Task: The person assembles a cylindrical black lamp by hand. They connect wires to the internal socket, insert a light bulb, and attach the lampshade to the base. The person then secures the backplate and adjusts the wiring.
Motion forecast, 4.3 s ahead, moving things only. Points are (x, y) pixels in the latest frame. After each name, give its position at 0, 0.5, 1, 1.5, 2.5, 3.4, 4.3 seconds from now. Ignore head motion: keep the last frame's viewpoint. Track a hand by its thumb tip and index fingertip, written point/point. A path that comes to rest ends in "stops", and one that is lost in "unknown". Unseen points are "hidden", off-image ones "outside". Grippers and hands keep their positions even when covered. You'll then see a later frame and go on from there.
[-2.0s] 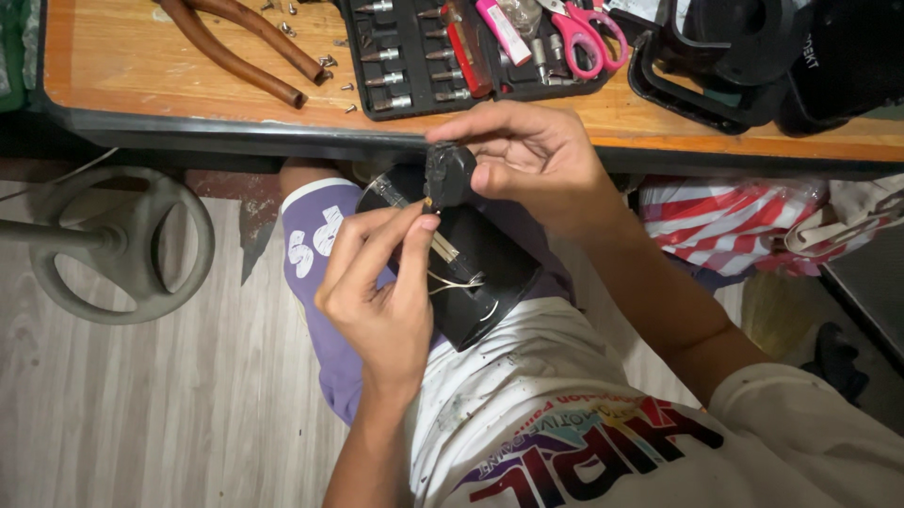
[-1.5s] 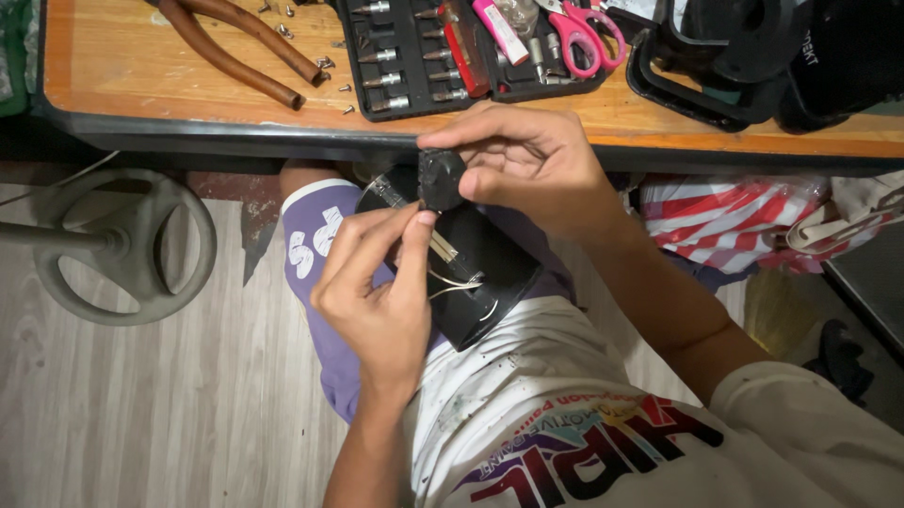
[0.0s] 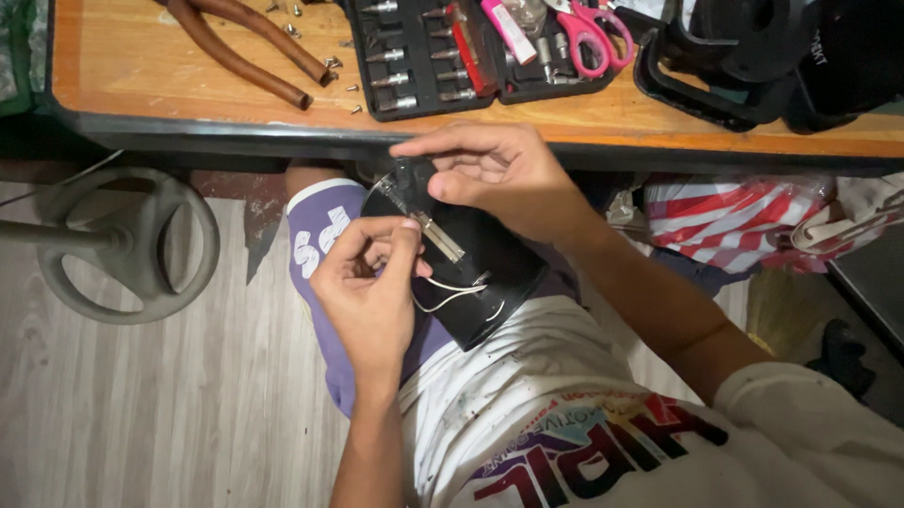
black cylindrical lamp body: (460, 260) (460, 260) (460, 260) (460, 260) (451, 238) (459, 224) (526, 270)
small black socket with white wires: (414, 185) (398, 180) (331, 173) (349, 187) (348, 196) (355, 198) hidden
left hand: (410, 225)/(412, 226) (399, 218)/(402, 214) (349, 208)/(355, 202) (356, 211)/(357, 207) (347, 215)/(350, 211) (439, 305)/(389, 270) (445, 273)/(427, 238)
right hand: (434, 189)/(407, 153) (441, 172)/(410, 132) (472, 232)/(458, 223) (488, 288)/(470, 221) (525, 268)/(485, 221) (470, 278)/(485, 209) (498, 234)/(490, 213)

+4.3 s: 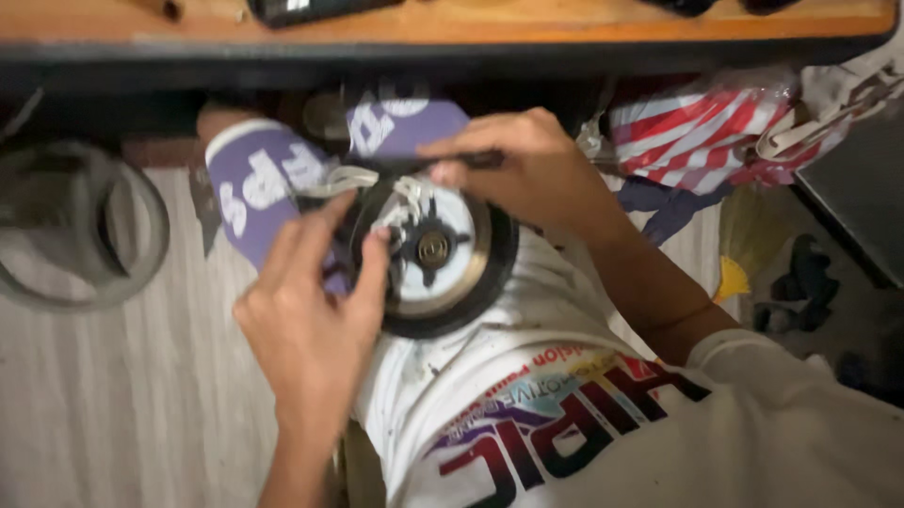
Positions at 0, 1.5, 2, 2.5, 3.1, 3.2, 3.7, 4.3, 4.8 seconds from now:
black cylindrical lamp body: (428, 246) (420, 228) (381, 224) (397, 214) (406, 204) (408, 208) (411, 198) (400, 215) (408, 203)
round black backplate with label: outside outside (379, 228) (396, 210) (403, 165) (406, 185) (535, 30) (421, 145) (412, 191)
left hand: (371, 238)/(344, 197) (350, 223)/(345, 164) (325, 203)/(313, 155) (314, 189)/(309, 149) (328, 227)/(330, 232) (328, 231)/(333, 234) (330, 222)/(337, 207) (312, 227)/(319, 212) (319, 233)/(322, 215)
right hand: (436, 182)/(424, 156) outside (472, 314)/(414, 264) (476, 314)/(426, 247) (488, 264)/(451, 185) (490, 235)/(475, 106) (606, 18)/(614, 38) (494, 130)/(479, 74) (474, 162)/(451, 115)

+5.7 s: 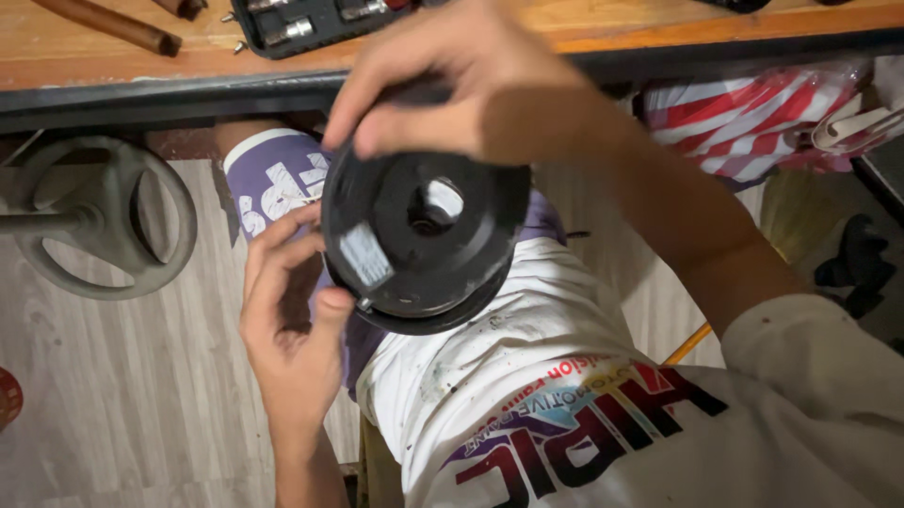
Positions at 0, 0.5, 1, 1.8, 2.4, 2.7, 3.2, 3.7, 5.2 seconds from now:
black cylindrical lamp body: (420, 243) (415, 248) (403, 259) (394, 256) (402, 256) (407, 256) (412, 262) (399, 266) (376, 274)
round black backplate with label: (428, 202) (413, 238) (403, 249) (396, 254) (404, 255) (410, 256) (416, 262) (401, 270) (376, 277)
left hand: (341, 280)/(341, 243) (346, 276)/(342, 272) (372, 308)/(351, 283) (419, 363)/(333, 251) (420, 362)/(342, 255) (421, 362)/(346, 254) (423, 366)/(351, 264) (404, 370)/(327, 272) (361, 380)/(278, 286)
right hand: (368, 143)/(350, 126) (440, 185)/(411, 79) (424, 229)/(413, 153) (410, 228)/(403, 157) (413, 230)/(414, 161) (427, 229)/(419, 165) (433, 244)/(423, 174) (446, 237)/(413, 182) (469, 340)/(404, 212)

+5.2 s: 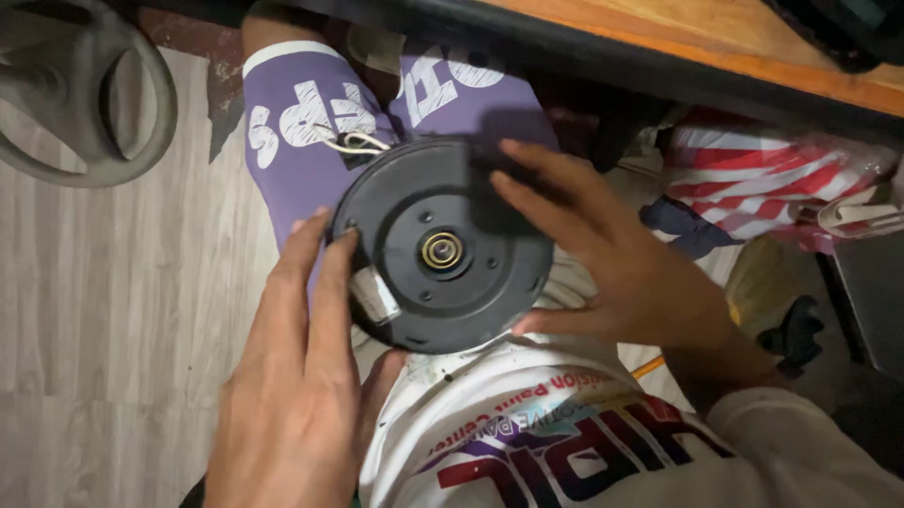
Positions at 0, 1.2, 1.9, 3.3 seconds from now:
black cylindrical lamp body: (441, 246) (459, 234) (458, 240) (433, 244)
round black backplate with label: (441, 248) (460, 235) (459, 242) (436, 247)
left hand: (392, 354)/(340, 232) (426, 308)/(352, 209) (401, 298)/(355, 219) (367, 285)/(343, 245)
right hand: (510, 337)/(493, 188) (498, 186)/(485, 148) (514, 203)/(490, 160) (493, 195)/(465, 136)

